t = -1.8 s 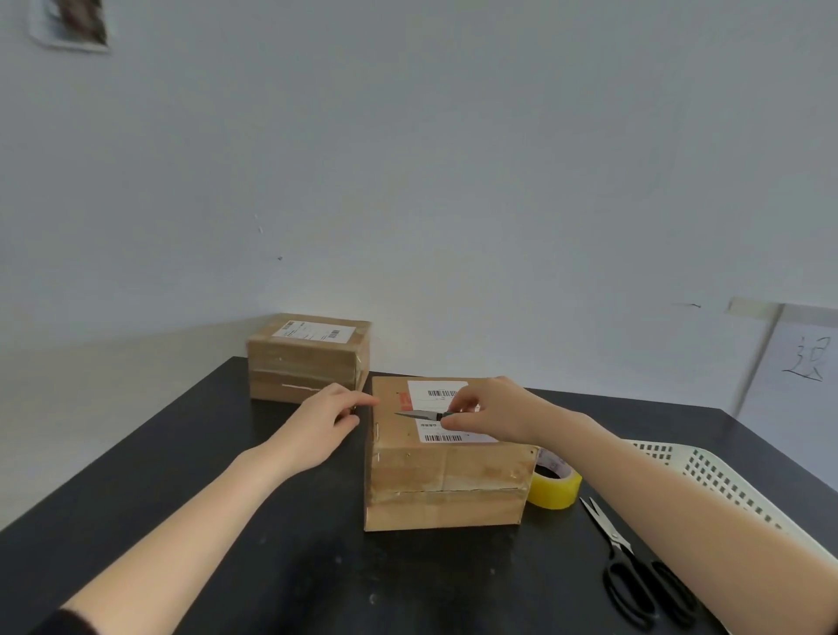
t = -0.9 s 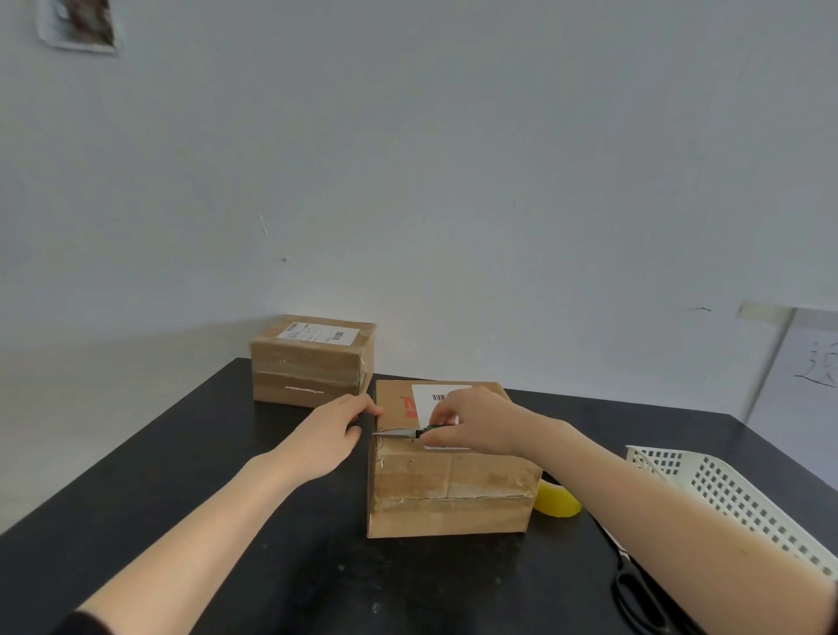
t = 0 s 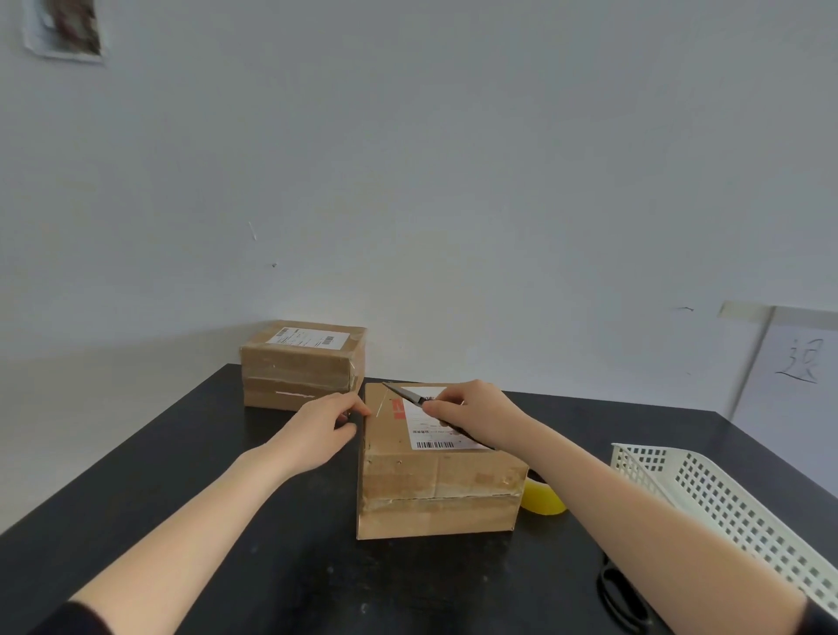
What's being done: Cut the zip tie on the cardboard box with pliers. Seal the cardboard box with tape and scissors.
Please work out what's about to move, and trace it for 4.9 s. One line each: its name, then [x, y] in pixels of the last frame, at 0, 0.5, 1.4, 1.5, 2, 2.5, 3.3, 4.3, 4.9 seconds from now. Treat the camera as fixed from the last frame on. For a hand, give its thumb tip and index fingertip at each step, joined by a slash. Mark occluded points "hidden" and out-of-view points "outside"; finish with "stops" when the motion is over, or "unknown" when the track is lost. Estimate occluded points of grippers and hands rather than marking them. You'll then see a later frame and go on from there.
green-handled pliers: [419, 399] [475, 396] [715, 451] [735, 462] [769, 499] [753, 503] [645, 460] [514, 487] [505, 530]
cardboard box with red print and shipping label: [439, 463] [439, 463] [439, 463] [439, 463] [439, 463] [439, 463] [439, 461] [370, 470] [367, 471]
small thin zip tie piece: [381, 405] [438, 400] [671, 443] [693, 449] hidden hidden hidden hidden hidden
left hand: [357, 423]/[374, 412] [392, 394]/[407, 390] [590, 425]/[607, 428] [610, 434]/[626, 437] [643, 459]/[662, 464] [618, 454]/[638, 461] [549, 456]/[533, 409] [442, 474]/[444, 427] [440, 477]/[442, 430]
right hand: [423, 400]/[430, 410] [480, 399]/[489, 413] [718, 454]/[726, 471] [739, 465]/[747, 482] [772, 503]/[792, 524] [753, 506]/[778, 522] [645, 463]/[656, 464] [507, 491]/[532, 503] [495, 530]/[518, 539]

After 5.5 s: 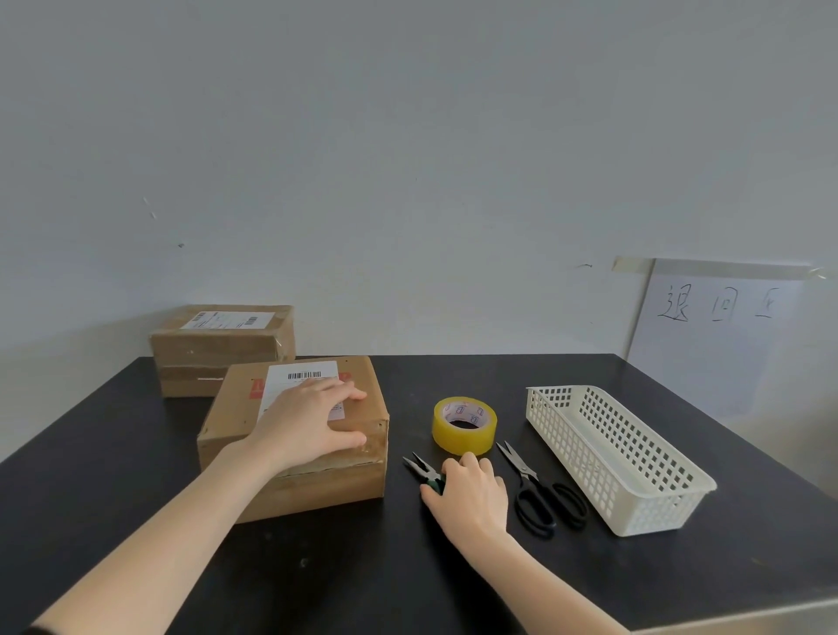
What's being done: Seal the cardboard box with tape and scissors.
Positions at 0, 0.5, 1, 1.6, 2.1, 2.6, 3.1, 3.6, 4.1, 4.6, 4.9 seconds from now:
yellow tape roll: [463, 426] [463, 426] [465, 423] [470, 420] [466, 420] [476, 412] [478, 400] [478, 404] [463, 413] [468, 439] [472, 439]
left hand: [370, 432]/[368, 389] [373, 429]/[369, 393] [447, 409]/[443, 397] [474, 442]/[475, 408] [462, 436]/[457, 418] [471, 418]/[461, 387] [451, 374]/[457, 363] [458, 369]/[459, 373] [441, 367]/[445, 366] [447, 372]/[455, 364] [460, 376]/[462, 373]
right hand: [423, 478]/[443, 469] [458, 443]/[460, 446] [463, 447]/[471, 412] [460, 450]/[466, 424] [462, 450]/[473, 431] [471, 443]/[485, 420] [480, 433]/[494, 414] [486, 439]/[493, 419] [458, 423]/[471, 426] [456, 411]/[460, 423] [462, 421]/[458, 421]

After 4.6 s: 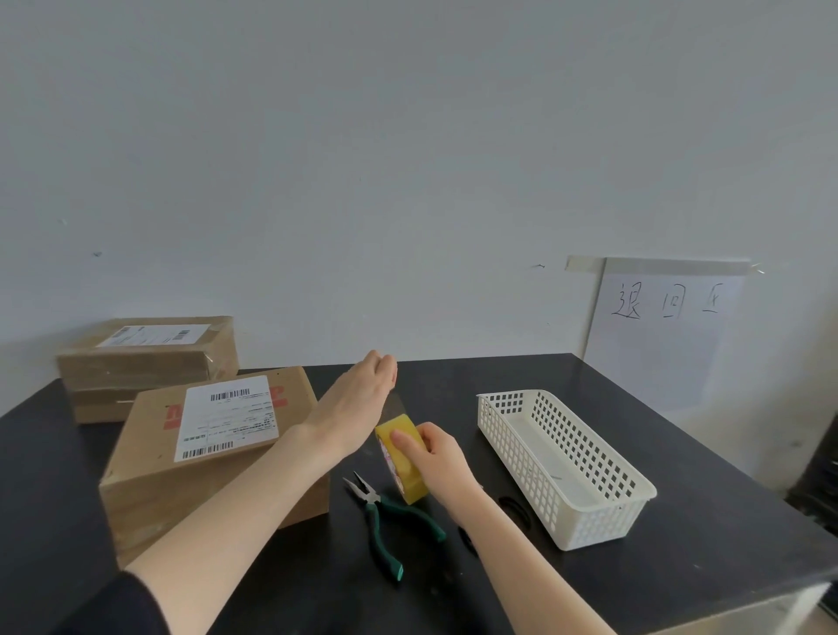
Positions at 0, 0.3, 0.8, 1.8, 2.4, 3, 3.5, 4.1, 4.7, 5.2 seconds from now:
black-handled scissors: [504, 515] [504, 515] [504, 515] [504, 515] [504, 515] [504, 515] [481, 504] [474, 435] [513, 354] [528, 378]
left hand: [382, 387]/[391, 378] [396, 391]/[397, 387] [409, 380]/[410, 386] [422, 350]/[424, 357] [421, 328]/[425, 332] [428, 332]/[431, 336] [427, 334]/[431, 336] [425, 334]/[428, 337] stops
right hand: [392, 428]/[399, 440] [399, 439]/[398, 438] [404, 450]/[401, 445] [417, 443]/[410, 447] [416, 416]/[417, 440] [476, 487]/[483, 456] [478, 515]/[491, 481] [475, 438]/[476, 420] [491, 373]/[520, 356] [517, 417]/[543, 366]

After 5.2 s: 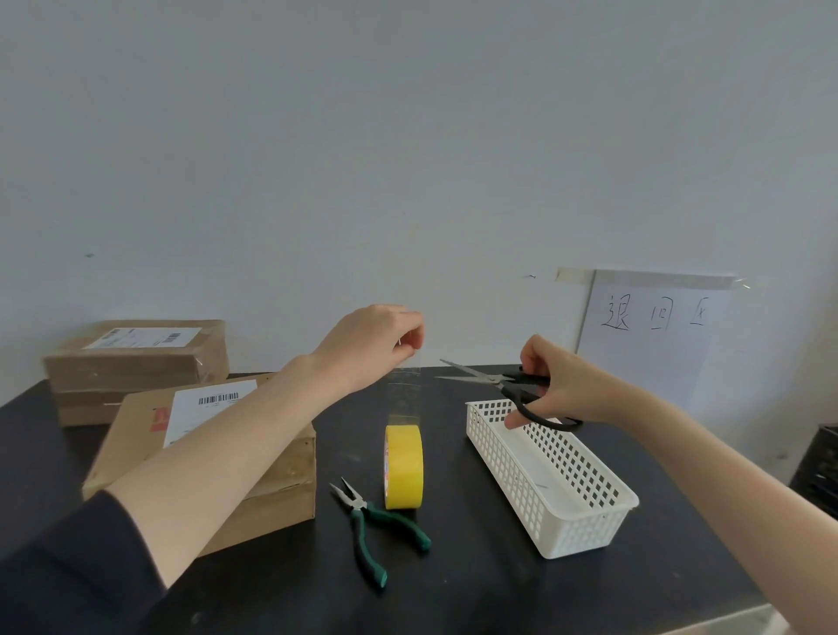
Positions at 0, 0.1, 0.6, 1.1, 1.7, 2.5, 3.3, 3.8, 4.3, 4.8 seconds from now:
black-handled scissors: [508, 385] [503, 385] [469, 383] [448, 382] [449, 384] [447, 369] [453, 371] [459, 411] [467, 420] [456, 454]
strip of clear tape: hidden hidden hidden hidden hidden [402, 366] [401, 358] [391, 298] [395, 343] [371, 376]
left hand: [410, 344]/[414, 347] [411, 344]/[413, 348] [411, 347]/[414, 352] [411, 348]/[415, 353] [409, 349]/[412, 355] [411, 340]/[416, 344] [409, 331]/[415, 337] [391, 276]/[397, 278] [393, 326]/[398, 330] [367, 347]/[372, 351]
right hand: [503, 424]/[529, 375] [499, 426]/[524, 373] [471, 419]/[491, 365] [446, 419]/[471, 369] [455, 419]/[474, 376] [443, 427]/[466, 358] [450, 432]/[470, 361] [448, 444]/[472, 402] [452, 421]/[471, 424] [466, 454]/[473, 468]

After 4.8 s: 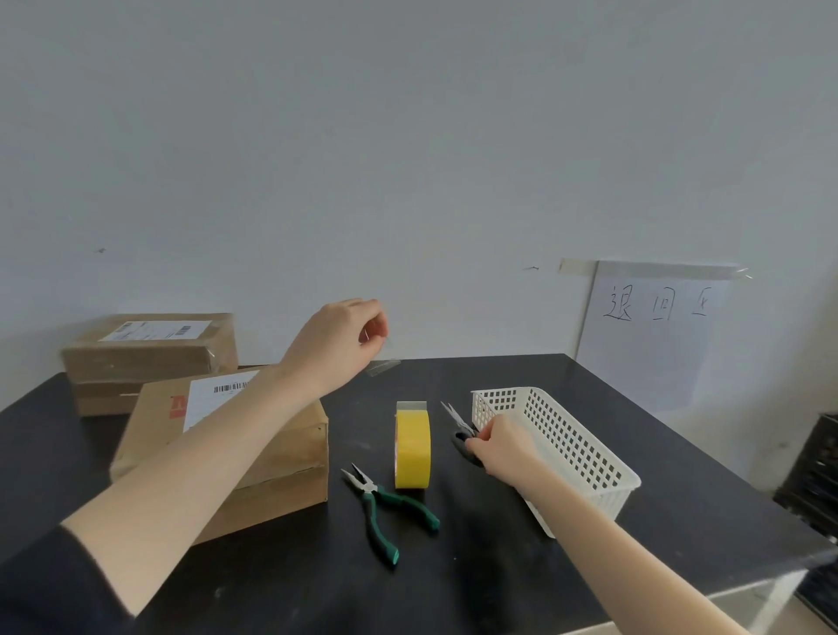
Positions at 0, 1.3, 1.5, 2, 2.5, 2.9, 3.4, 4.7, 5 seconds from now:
black-handled scissors: [466, 433] [452, 474] stops
strip of clear tape: [381, 363] [238, 389] [224, 392] [200, 418] [161, 444] [166, 440] [167, 440] [154, 446] [156, 442]
left hand: [377, 334]/[382, 339] [249, 383]/[254, 385] [237, 387]/[242, 388] [179, 417]/[195, 413] [132, 435]/[158, 431] [147, 427]/[173, 409] [150, 434]/[175, 411] [175, 465]/[161, 416] [185, 466]/[158, 406]
right hand: [473, 439]/[480, 452] [467, 415]/[468, 419] [428, 375]/[427, 381] [211, 419]/[228, 410] [162, 457]/[182, 451] [175, 452]/[188, 452] [184, 454]/[193, 456] [173, 434]/[184, 433] [174, 434]/[182, 434]

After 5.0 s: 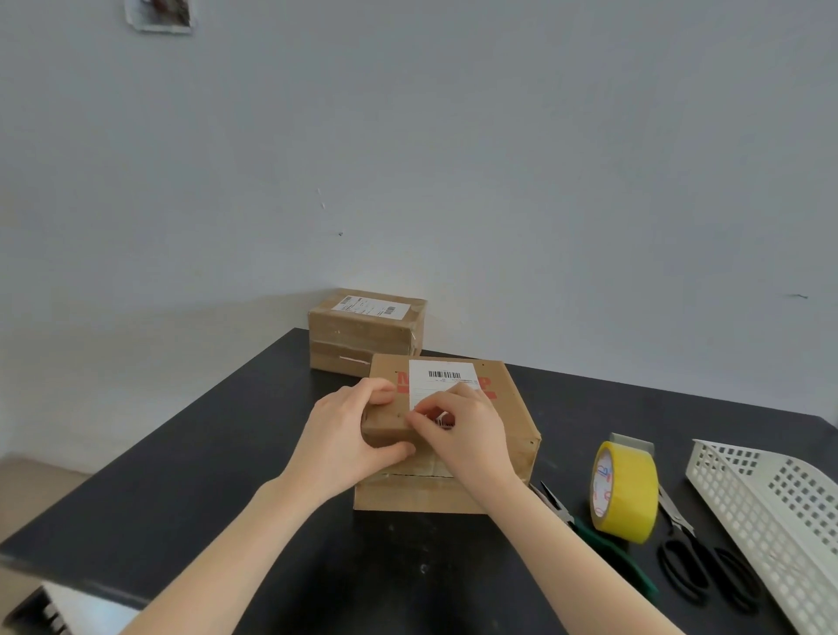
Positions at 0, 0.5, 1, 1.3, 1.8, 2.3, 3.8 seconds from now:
left hand: [414, 444]/[397, 382] [407, 420]/[389, 377] [398, 407]/[393, 373] [388, 400]/[393, 365] [394, 408]/[391, 361] [404, 383]/[407, 363] [606, 466]/[638, 457]
right hand: [407, 411]/[411, 412] [402, 405]/[411, 409] [405, 388]/[420, 389] [403, 388]/[422, 407] [401, 406]/[420, 410] [446, 391]/[448, 394] [630, 489]/[632, 500]

